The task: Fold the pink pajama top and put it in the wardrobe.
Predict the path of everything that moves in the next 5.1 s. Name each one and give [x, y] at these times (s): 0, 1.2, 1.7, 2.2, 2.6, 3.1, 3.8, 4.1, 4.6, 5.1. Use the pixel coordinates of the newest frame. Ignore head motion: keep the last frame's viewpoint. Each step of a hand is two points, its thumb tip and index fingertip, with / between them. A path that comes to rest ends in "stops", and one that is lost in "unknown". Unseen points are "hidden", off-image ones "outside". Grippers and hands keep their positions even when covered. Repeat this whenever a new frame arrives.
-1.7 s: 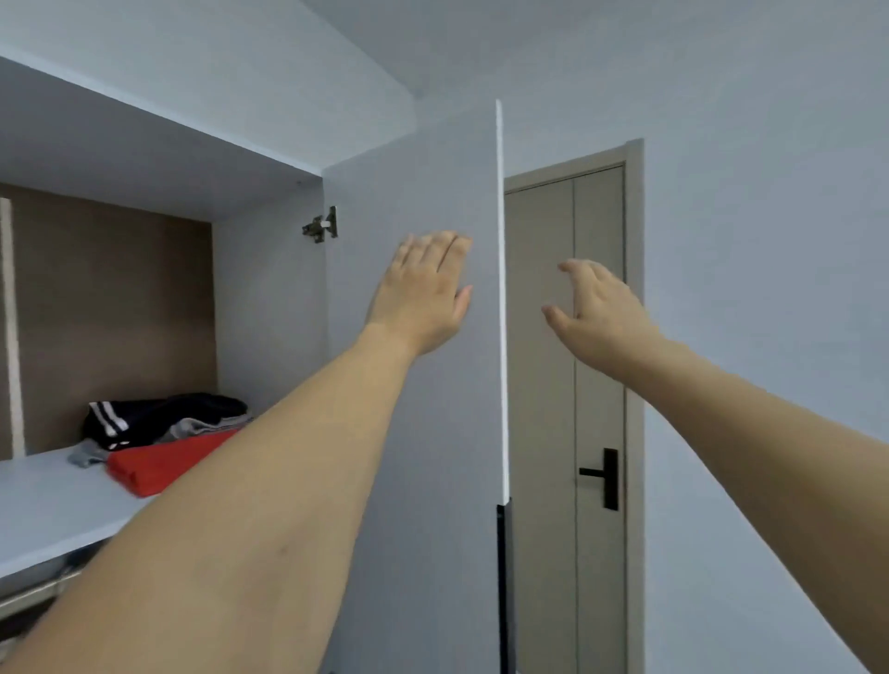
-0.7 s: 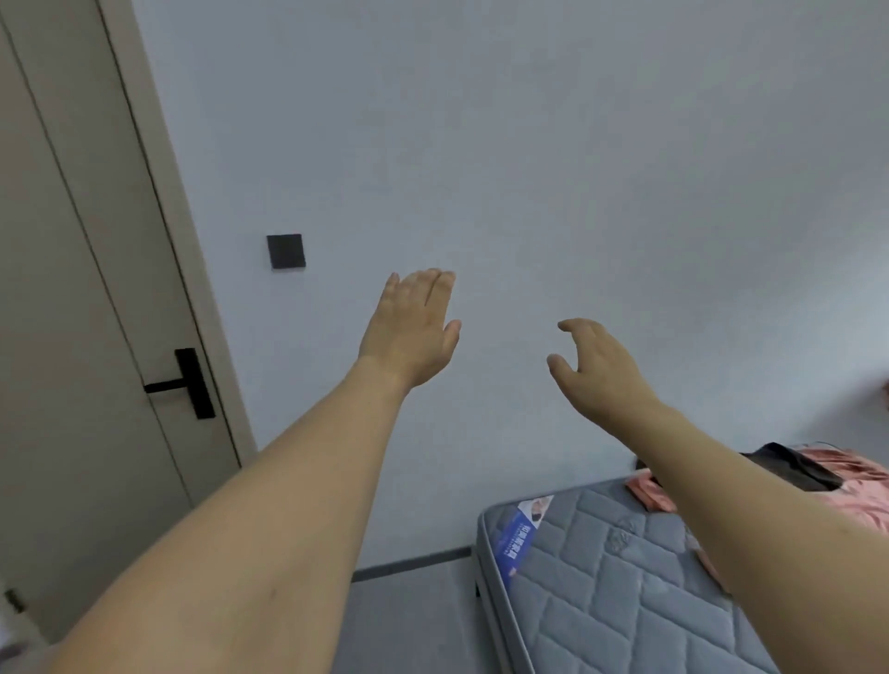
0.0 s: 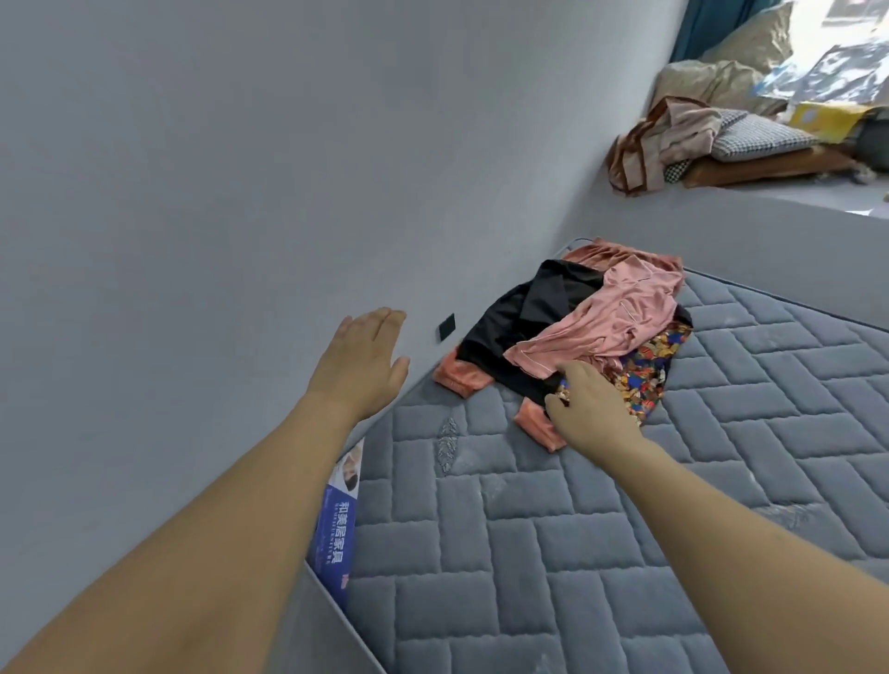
pink pajama top: [611, 314] [600, 324] [587, 337] [601, 382] [700, 550] [788, 671] [683, 585] [694, 599] outside outside
left hand: [402, 353]/[397, 308] [542, 385]/[535, 364] [544, 378]/[539, 367] [579, 475]/[587, 472] outside outside [551, 565]/[539, 545] [700, 553]/[679, 548] [849, 587]/[852, 594] outside
right hand: [554, 398]/[561, 372] [594, 373]/[603, 367] [593, 372]/[599, 368] [668, 518]/[668, 517] outside outside [761, 608]/[799, 600] [747, 572]/[748, 583] outside unknown

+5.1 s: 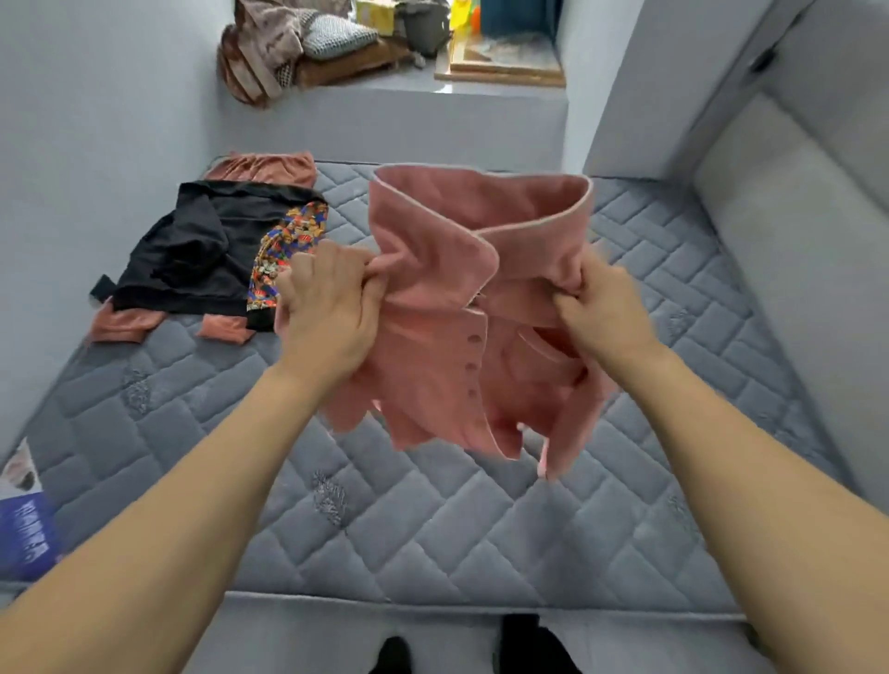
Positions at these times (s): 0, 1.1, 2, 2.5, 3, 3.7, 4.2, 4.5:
pink pajama top: [465, 354] [479, 381] [470, 379] [461, 375] [461, 376] [460, 379] stops
left hand: [377, 272]/[369, 267] [472, 353]/[446, 332] [385, 361]/[393, 359] [393, 354]/[395, 360] [390, 354]/[397, 368] [358, 353]/[353, 344] [364, 361]/[357, 359] [368, 316]/[366, 333]
right hand: [563, 286]/[559, 267] [483, 345]/[492, 327] [427, 331]/[434, 316] stops

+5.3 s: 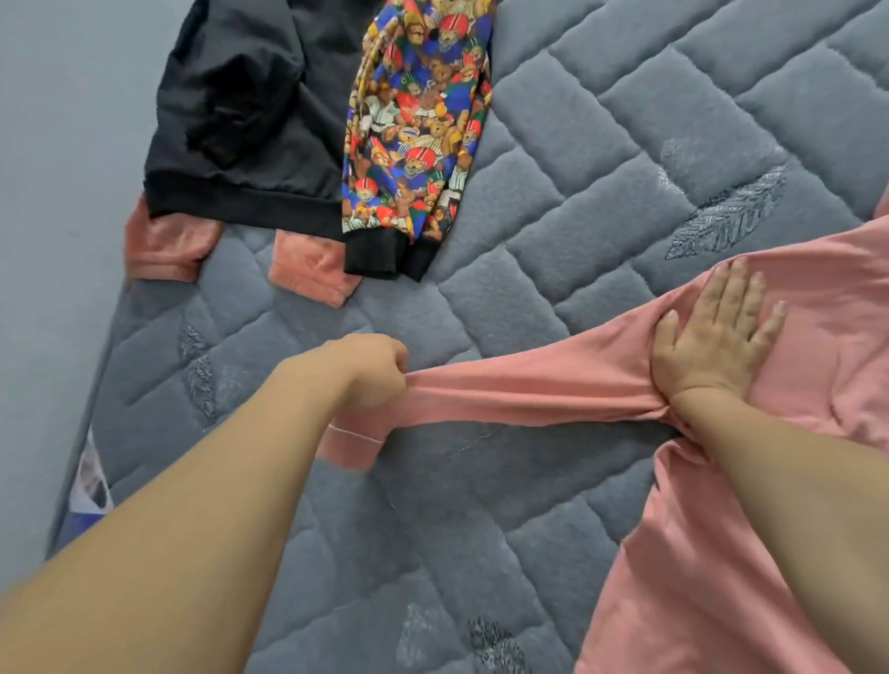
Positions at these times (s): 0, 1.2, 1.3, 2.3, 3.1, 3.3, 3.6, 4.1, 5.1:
pink pajama top: [778, 466] [810, 497] [802, 485] [842, 490] [885, 549] outside outside outside outside
left hand: [389, 385]/[390, 387] [386, 395]/[342, 398] [395, 404]/[366, 415] [557, 456]/[526, 385] outside outside outside outside outside
right hand: [672, 318]/[732, 271] [674, 316]/[734, 269] [673, 316]/[734, 270] [673, 318]/[732, 271] outside outside outside outside outside

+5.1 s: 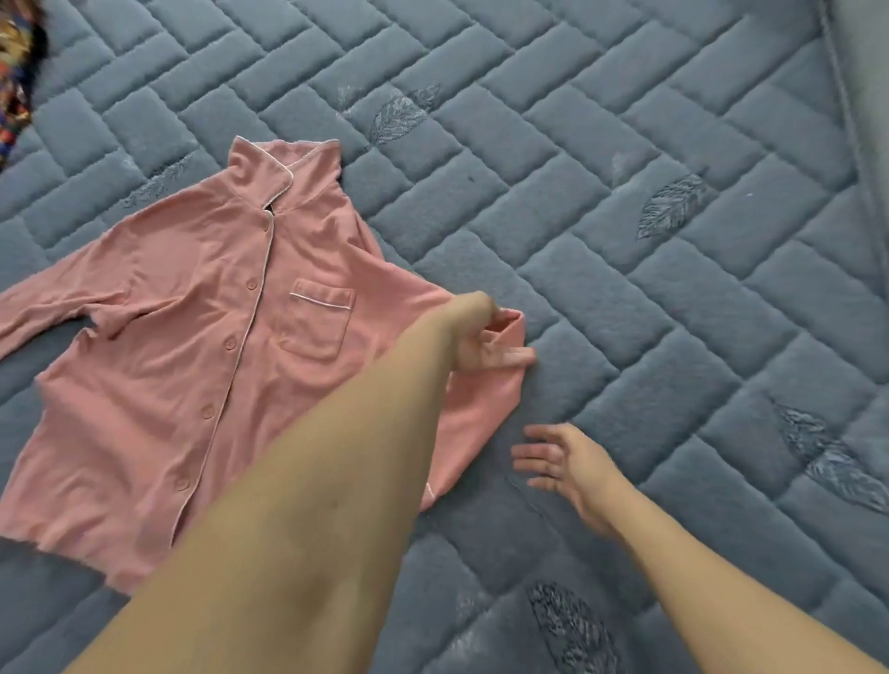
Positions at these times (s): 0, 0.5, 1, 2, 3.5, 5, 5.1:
pink pajama top: [236, 368] [249, 352] [273, 337] [298, 300] [317, 285] [240, 318] [239, 329]
left hand: [501, 329]/[517, 327] [442, 292]/[440, 272] [466, 297]/[457, 296] [450, 246]/[444, 249] [557, 261]/[501, 229] [322, 304]/[323, 264] [316, 315]/[318, 278]
right hand: [540, 430]/[518, 437] [478, 428]/[473, 437] [701, 351]/[691, 337] [742, 310]/[757, 315] [601, 316]/[625, 275] [391, 285]/[413, 245] [391, 285]/[413, 244]

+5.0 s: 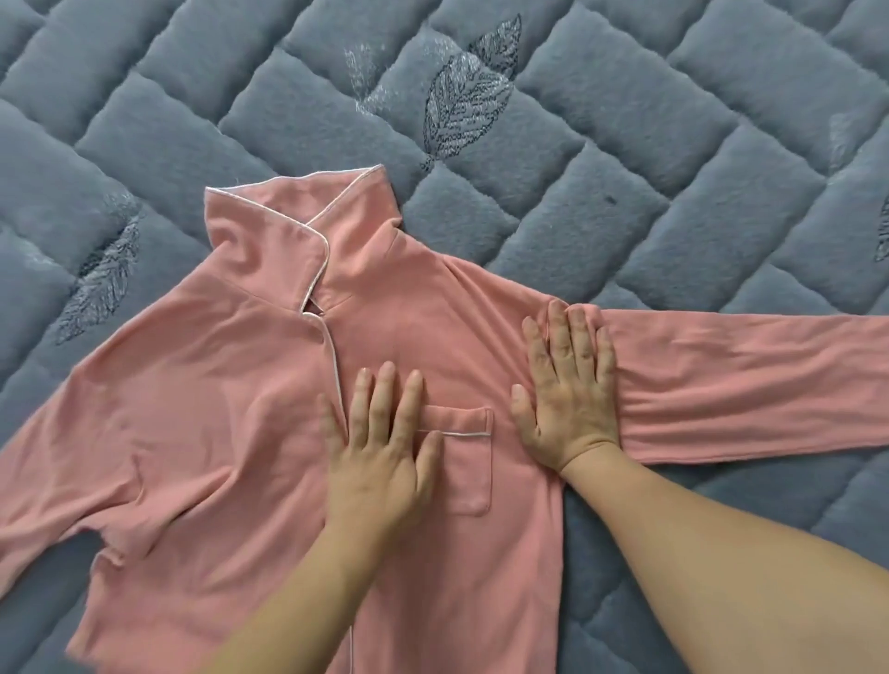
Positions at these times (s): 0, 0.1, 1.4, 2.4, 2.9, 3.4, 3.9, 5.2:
pink pajama top: [333, 500] [335, 511] [323, 626] [290, 671] [351, 546] [340, 458] [339, 452] [340, 482]
left hand: [432, 435]/[412, 373] [420, 444]/[403, 385] outside outside [308, 498]/[264, 442] [295, 271]/[245, 212] [255, 225]/[204, 172] [278, 390]/[249, 289]
right hand: [517, 381]/[534, 313] [517, 381]/[533, 312] outside outside [371, 450]/[402, 389] [364, 242]/[411, 199] [393, 239]/[390, 215] [349, 341]/[354, 276]

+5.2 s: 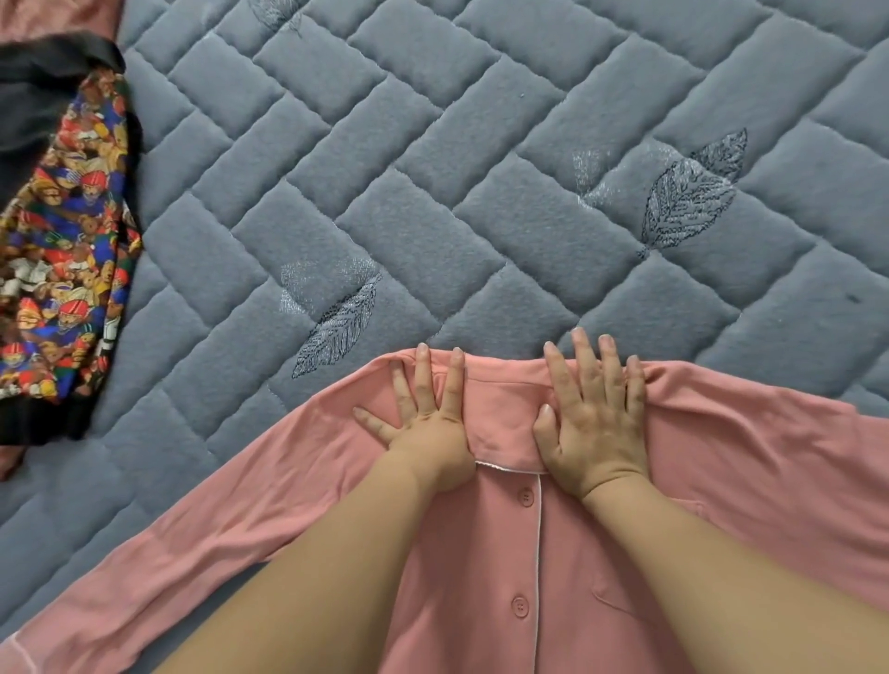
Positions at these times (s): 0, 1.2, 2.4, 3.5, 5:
pink pajama top: [528, 556] [225, 663] [591, 630] [542, 656] [523, 645]
left hand: [458, 446]/[456, 348] [31, 626]/[22, 641] [749, 428]/[727, 403] [507, 517]/[488, 442] [373, 563]/[375, 526]
right hand: [546, 409]/[554, 347] [69, 662]/[86, 569] [836, 545]/[821, 495] [709, 523]/[738, 463] [535, 478]/[552, 395]

